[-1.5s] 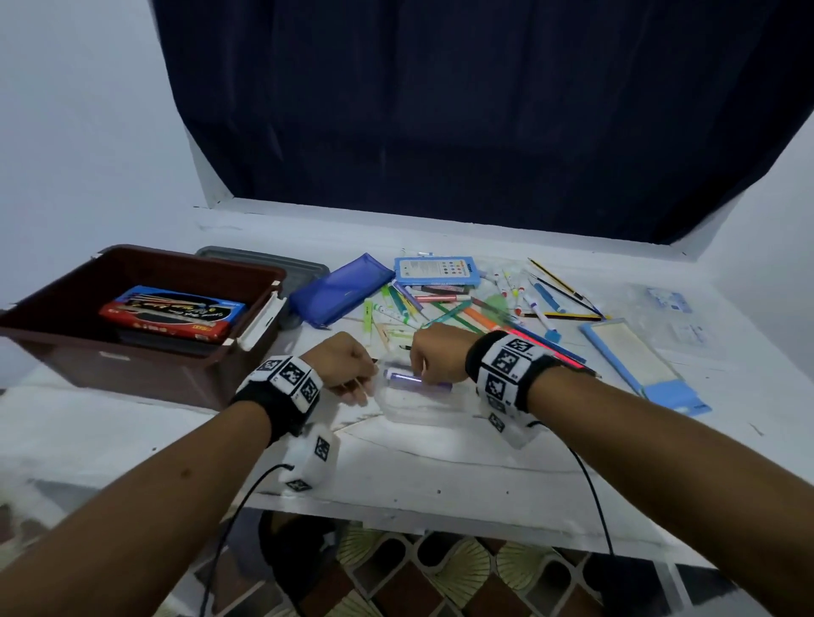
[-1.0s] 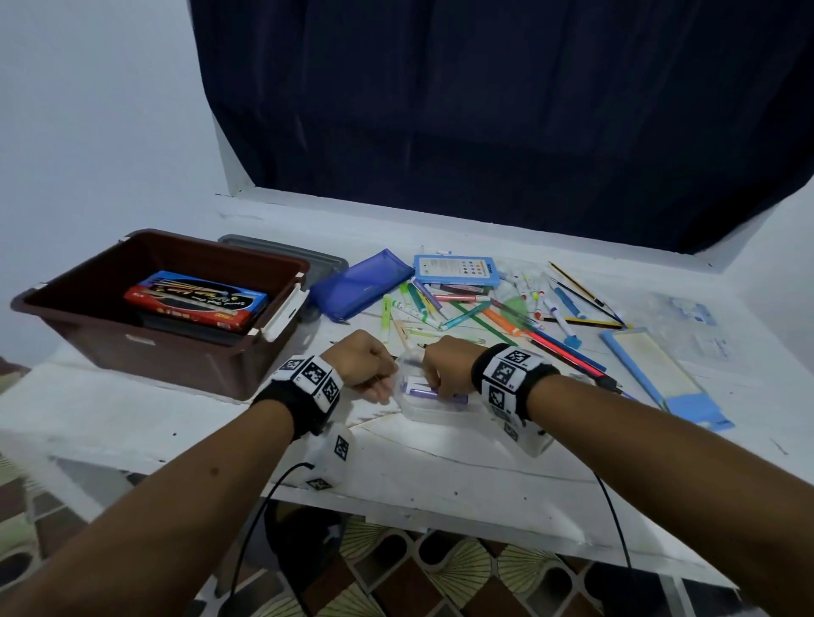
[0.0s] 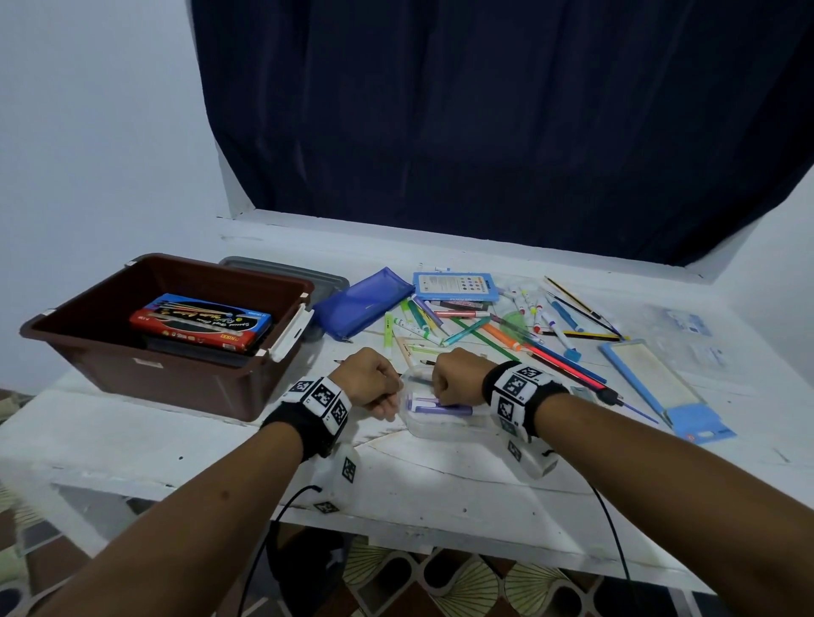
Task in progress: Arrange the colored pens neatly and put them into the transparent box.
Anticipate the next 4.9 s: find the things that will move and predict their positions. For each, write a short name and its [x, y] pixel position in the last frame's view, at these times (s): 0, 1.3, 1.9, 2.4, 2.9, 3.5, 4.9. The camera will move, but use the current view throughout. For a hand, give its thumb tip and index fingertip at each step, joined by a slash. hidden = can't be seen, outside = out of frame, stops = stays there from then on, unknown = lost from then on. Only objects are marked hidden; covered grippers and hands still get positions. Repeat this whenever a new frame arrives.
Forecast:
lime green highlighter: [416, 314] [406, 309] [433, 333] [459, 378] [452, 373] [447, 397] [449, 418]
teal highlighter: hidden [419, 314] [525, 339] [558, 398] [546, 397] [544, 397] [525, 385]
left hand: [398, 385]/[397, 396] [384, 323]/[386, 328] [407, 344]/[411, 342] [434, 388]/[438, 379] [437, 395]/[449, 362] [452, 369]/[436, 346] [437, 397]/[438, 401]
right hand: [447, 395]/[451, 402] [420, 324]/[432, 312] [548, 325]/[547, 329] [583, 387]/[582, 384] [572, 385]/[569, 376] [568, 384]/[566, 376] [525, 357]/[531, 348]

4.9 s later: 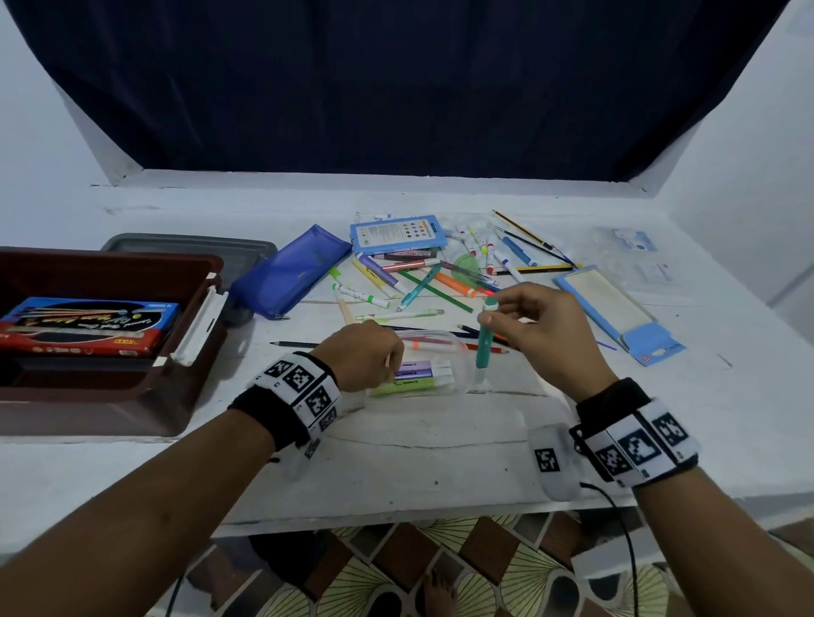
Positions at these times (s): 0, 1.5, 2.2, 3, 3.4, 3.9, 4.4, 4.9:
teal highlighter: [485, 342] [406, 392] stops
neon yellow highlighter: [336, 275] [336, 275] [336, 275] [336, 275] [338, 269] [340, 261] [343, 254] [393, 291]
pale yellow highlighter: [369, 274] [369, 274] [369, 274] [369, 274] [369, 274] [369, 274] [376, 268] [444, 278]
left hand: [392, 367]/[394, 371] [360, 356]/[353, 353] [359, 356]/[353, 354] [343, 318]/[347, 325] [343, 281]/[348, 273] [342, 272]/[330, 265] [313, 269]/[327, 270] [350, 281]/[368, 289]
right hand: [481, 313]/[487, 300] [387, 388]/[402, 377] [392, 389]/[404, 386] [403, 322]/[410, 330] [395, 266]/[405, 271] [394, 269]/[410, 269] [402, 271]/[408, 274] [465, 294]/[461, 292]

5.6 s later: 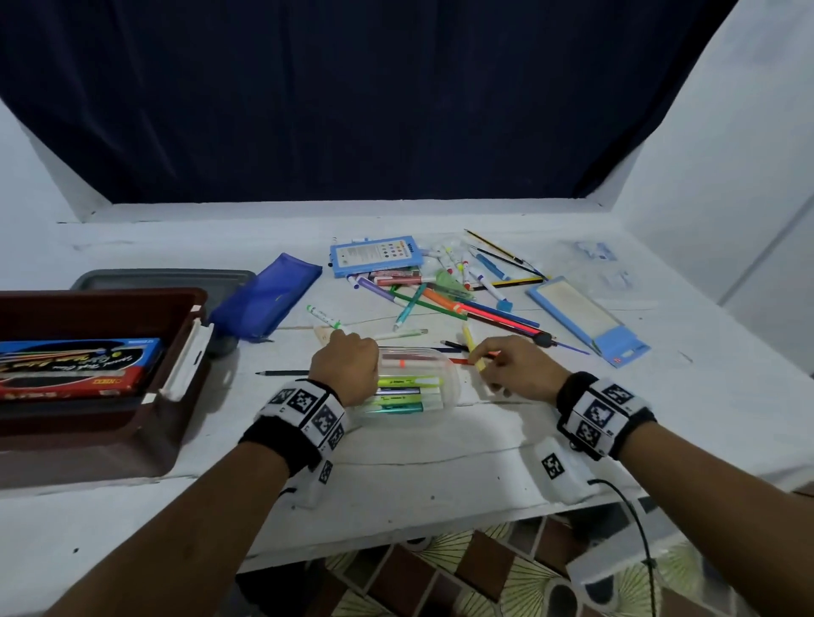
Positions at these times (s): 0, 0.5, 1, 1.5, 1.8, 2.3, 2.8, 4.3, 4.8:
pale yellow highlighter: [473, 350] [478, 374] [486, 354] [391, 378] [381, 387] [382, 389] [385, 393] [395, 385] [395, 385]
left hand: [368, 368]/[369, 372] [373, 367]/[379, 371] [357, 347]/[358, 353] [344, 368]/[348, 375] [349, 366]/[346, 381] [348, 367]/[348, 379] [345, 368]/[346, 380] [338, 343]/[341, 355] [363, 283]/[370, 289]
right hand: [486, 369]/[470, 362] [479, 382]/[464, 380] [485, 351]/[474, 350] [395, 391]/[397, 375] [398, 395]/[412, 379] [405, 378]/[418, 376] [405, 395]/[417, 388] [403, 342]/[404, 341] [429, 299]/[416, 295]

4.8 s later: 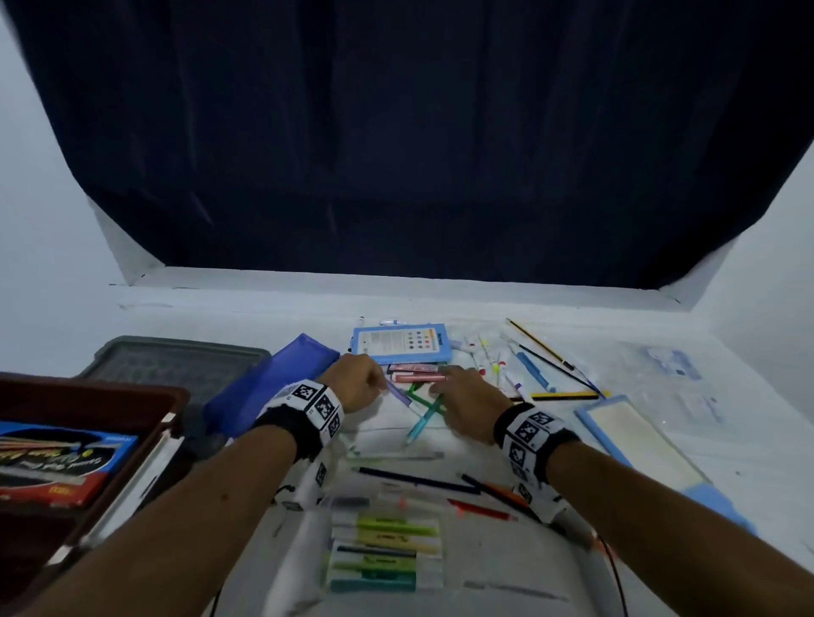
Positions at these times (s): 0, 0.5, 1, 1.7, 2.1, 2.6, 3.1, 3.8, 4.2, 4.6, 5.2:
violet highlighter: [398, 393] [397, 395] [388, 377] [402, 485] [403, 529] [408, 559] [383, 552] stops
pale pink highlighter: [417, 377] [431, 381] [440, 371] [460, 512] [490, 499] [471, 508] [417, 531] [389, 571] [387, 573] [387, 575] [382, 571]
left hand: [374, 386]/[382, 391] [391, 394]/[394, 394] [378, 391]/[380, 384] [389, 508]/[394, 453] [385, 540]/[372, 537] [395, 558]/[386, 542] [340, 494]/[340, 503] [326, 520]/[313, 530] [327, 522]/[311, 533] [327, 522]/[311, 534] [347, 477]/[337, 479]
right hand: [449, 411]/[436, 403] [457, 376]/[453, 380] [447, 392]/[450, 382] [464, 515]/[472, 503] [487, 518]/[488, 512] [485, 531]/[484, 524] [414, 551]/[414, 533] [388, 578]/[393, 561] [385, 579]/[383, 565] [387, 579]/[377, 562] [409, 531]/[412, 517]

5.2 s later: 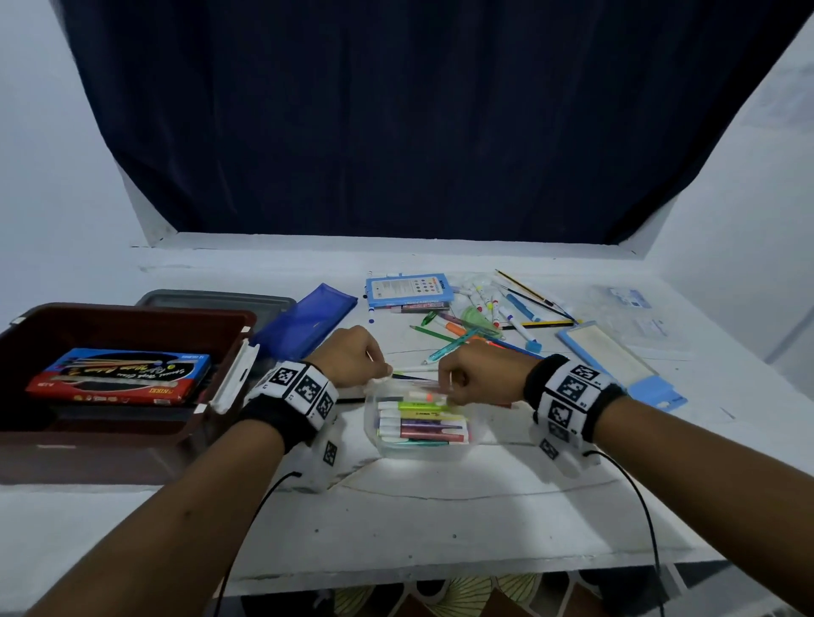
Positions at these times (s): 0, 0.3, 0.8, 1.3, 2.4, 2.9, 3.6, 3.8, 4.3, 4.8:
magenta highlighter: hidden hidden hidden [418, 277] [421, 290] [409, 272] [429, 336] [428, 361] [412, 399] [411, 392]
pale lavender highlighter: hidden hidden hidden [444, 290] [480, 274] [478, 281] [483, 328] [481, 340] [496, 378] [502, 393]
blue marker pack with color chart: [408, 289] [408, 289] [415, 286] [376, 277] [430, 303] stops
left hand: [392, 369]/[383, 373] [423, 341]/[419, 344] [402, 305]/[408, 292] [358, 288]/[352, 287] [404, 277]/[411, 278] [396, 267]/[397, 267] [411, 335]/[417, 331] [411, 365]/[418, 360] [400, 401]/[405, 396] [410, 395]/[409, 390]
right hand: [445, 399]/[446, 391] [504, 364]/[505, 368] [477, 303]/[472, 304] [467, 296]/[467, 298] [478, 258]/[477, 264] [473, 278]/[474, 276] [484, 316]/[477, 326] [494, 333]/[485, 342] [506, 388]/[497, 373] [518, 412]/[511, 396]

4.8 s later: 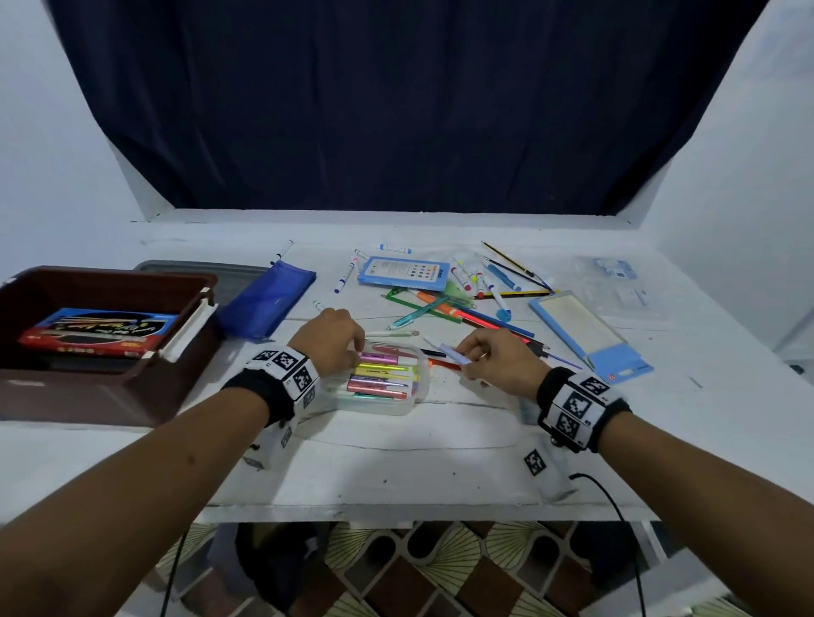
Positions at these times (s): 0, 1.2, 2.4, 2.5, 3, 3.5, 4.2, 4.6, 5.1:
magenta highlighter: [384, 359] [364, 364] stops
pale lavender highlighter: [453, 355] [352, 332] [349, 367] [349, 367] [352, 366] [371, 369] stops
blue marker pack with color chart: [404, 272] [404, 272] [404, 272] [404, 272] [404, 272] [404, 272] [412, 273] [403, 274] [370, 241]
orange highlighter: [439, 304] [439, 304] [439, 304] [439, 304] [439, 304] [439, 304] [439, 304] [437, 294] [495, 251]
left hand: [362, 355]/[362, 350] [296, 373]/[299, 369] [305, 385]/[302, 356] [305, 385]/[303, 356] [304, 384]/[300, 356] [355, 319]/[357, 310] [403, 289]/[417, 286] [381, 291]/[389, 269] [352, 234]/[347, 228]
right hand: [463, 372]/[458, 356] [364, 349]/[373, 344] [360, 371]/[360, 365] [359, 371]/[360, 364] [364, 367]/[358, 360] [500, 312]/[495, 313] [458, 310]/[464, 312] [460, 294]/[474, 299] [498, 239]/[503, 245]

